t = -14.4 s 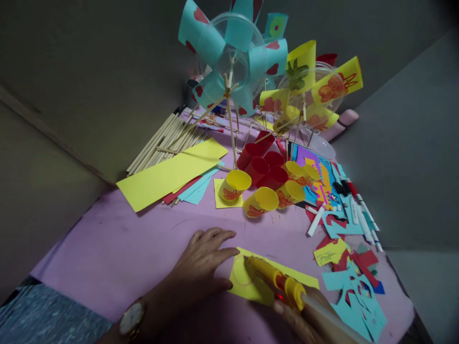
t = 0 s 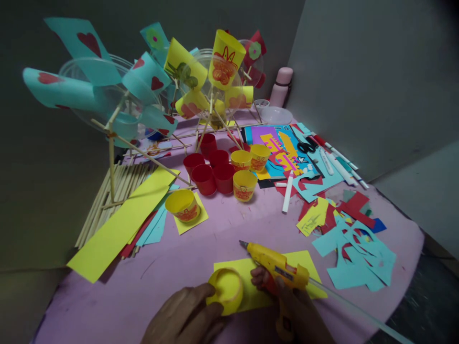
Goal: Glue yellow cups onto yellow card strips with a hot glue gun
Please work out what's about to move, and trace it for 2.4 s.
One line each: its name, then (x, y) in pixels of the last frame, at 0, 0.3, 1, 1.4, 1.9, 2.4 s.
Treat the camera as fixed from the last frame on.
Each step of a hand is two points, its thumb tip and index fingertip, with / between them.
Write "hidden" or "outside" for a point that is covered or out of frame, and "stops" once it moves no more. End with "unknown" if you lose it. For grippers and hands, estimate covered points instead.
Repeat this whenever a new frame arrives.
yellow hot glue gun: (277, 267) (278, 268) (281, 268) (289, 269) stops
right hand: (274, 276)/(261, 281) (277, 277)/(264, 286) (282, 276)/(265, 280) (289, 278)/(269, 282) (291, 274)/(272, 283) (291, 276)/(269, 286)

